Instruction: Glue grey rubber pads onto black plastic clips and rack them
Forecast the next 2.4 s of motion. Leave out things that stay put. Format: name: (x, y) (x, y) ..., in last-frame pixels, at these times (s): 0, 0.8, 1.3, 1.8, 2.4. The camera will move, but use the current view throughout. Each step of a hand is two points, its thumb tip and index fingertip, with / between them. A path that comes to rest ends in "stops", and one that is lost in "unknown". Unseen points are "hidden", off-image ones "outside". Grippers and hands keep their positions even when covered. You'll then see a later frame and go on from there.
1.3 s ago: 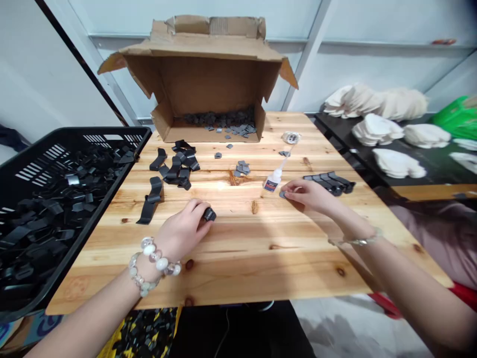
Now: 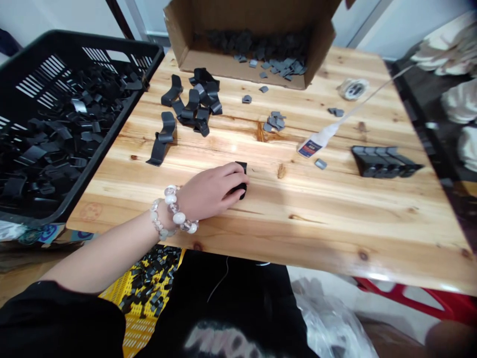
left hand: (244, 191)/(249, 185) (240, 285)/(258, 285) (240, 262)/(246, 251) (233, 296)/(252, 275) (232, 191)/(244, 170)

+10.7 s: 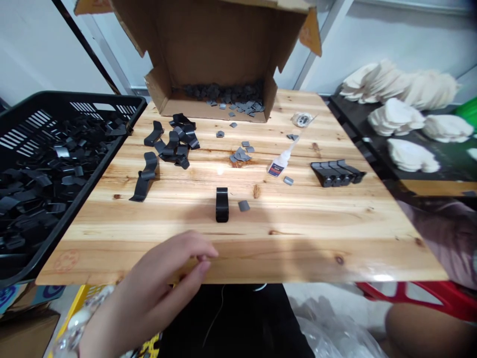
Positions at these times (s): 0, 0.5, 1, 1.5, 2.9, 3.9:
black plastic clip: (222, 204) (221, 204) (230, 211) (237, 213) (237, 210) (238, 219)
white glue bottle: (279, 163) (279, 163) (279, 163) (279, 163) (301, 157) (281, 169)
grey rubber pad: hidden (238, 159) (240, 172) (232, 197) hidden hidden
left hand: (201, 262)/(216, 258) (225, 214)/(226, 185) (236, 226)/(235, 193) (232, 193)/(228, 196) (238, 234)/(233, 236) (235, 246)/(235, 244)

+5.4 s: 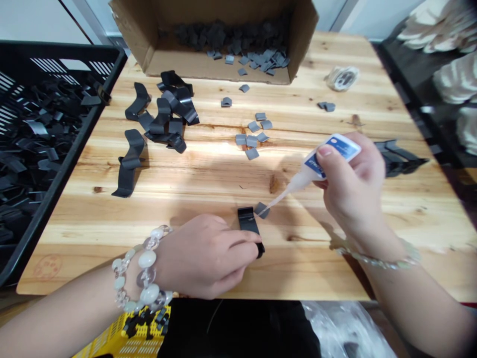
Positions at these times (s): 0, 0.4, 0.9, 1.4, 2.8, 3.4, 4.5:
black plastic clip: (250, 230) (250, 229) (251, 230) (250, 230) (251, 230) (252, 228) (252, 241)
white glue bottle: (326, 161) (325, 162) (333, 157) (334, 159) (346, 161) (336, 132) (293, 153)
left hand: (245, 262)/(247, 260) (244, 264)/(246, 260) (244, 263)/(246, 260) (244, 262)/(246, 260) (245, 261)/(251, 255) (244, 253)/(244, 256) (239, 217)/(258, 219)
right hand: (319, 147)/(328, 157) (320, 147)/(328, 157) (326, 145)/(337, 154) (328, 146)/(336, 158) (341, 144)/(347, 160) (330, 140)/(325, 137) (257, 235)/(260, 209)

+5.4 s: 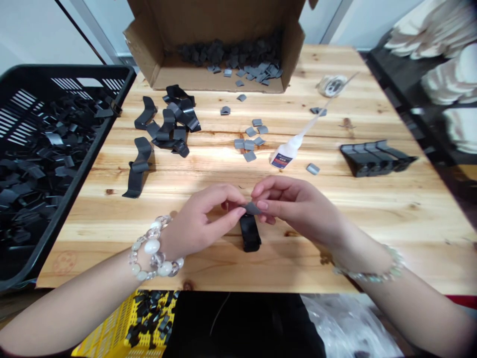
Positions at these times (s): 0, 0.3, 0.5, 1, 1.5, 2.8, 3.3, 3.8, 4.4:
grey rubber pad: (253, 208) (253, 208) (248, 198) (255, 195) (246, 210) stops
left hand: (242, 211)/(248, 211) (242, 207)/(251, 207) (237, 203)/(240, 204) (255, 229)/(242, 198) (254, 248)/(246, 204) (254, 247)/(247, 210) (252, 251)/(244, 215) (250, 240)/(245, 216) (251, 240)/(244, 214)
right hand: (258, 205)/(254, 196) (255, 208)/(251, 197) (255, 205)/(253, 196) (260, 195)/(254, 186) (250, 206)/(251, 206) (250, 209)/(253, 208) (250, 209)/(249, 206) (250, 204)/(247, 207) (250, 209)/(249, 206)

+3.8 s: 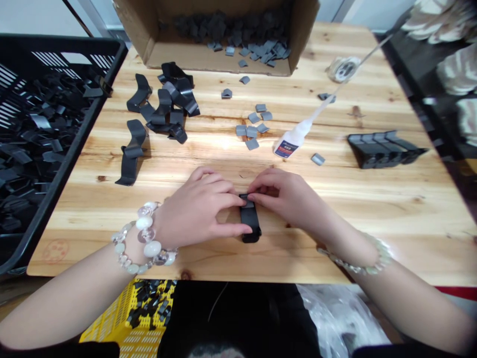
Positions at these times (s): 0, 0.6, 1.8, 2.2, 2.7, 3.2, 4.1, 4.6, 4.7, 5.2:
black plastic clip: (250, 219) (249, 219) (248, 220) (271, 216) (462, 135) (421, 141) (450, 139) stops
grey rubber pad: (248, 202) (248, 202) (248, 202) (271, 197) hidden hidden hidden hidden hidden hidden
grey rubber pad: hidden hidden hidden hidden hidden hidden hidden (235, 173) (240, 176) (239, 186)
left hand: (251, 230)/(245, 206) (252, 231)/(245, 204) (250, 231)/(239, 207) (240, 213)/(249, 194) (244, 210)/(254, 202) (246, 204)/(251, 199) (238, 188)/(240, 193) (238, 177)/(238, 182) (242, 181)/(236, 191) (232, 182)/(234, 181)
right hand: (251, 195)/(248, 197) (251, 200)/(250, 196) (252, 196)/(254, 198) (272, 194)/(274, 190) (454, 109)/(444, 118) (413, 121)/(406, 129) (228, 125)/(228, 130) (239, 174)/(242, 160) (242, 178)/(250, 163) (242, 188)/(241, 183)

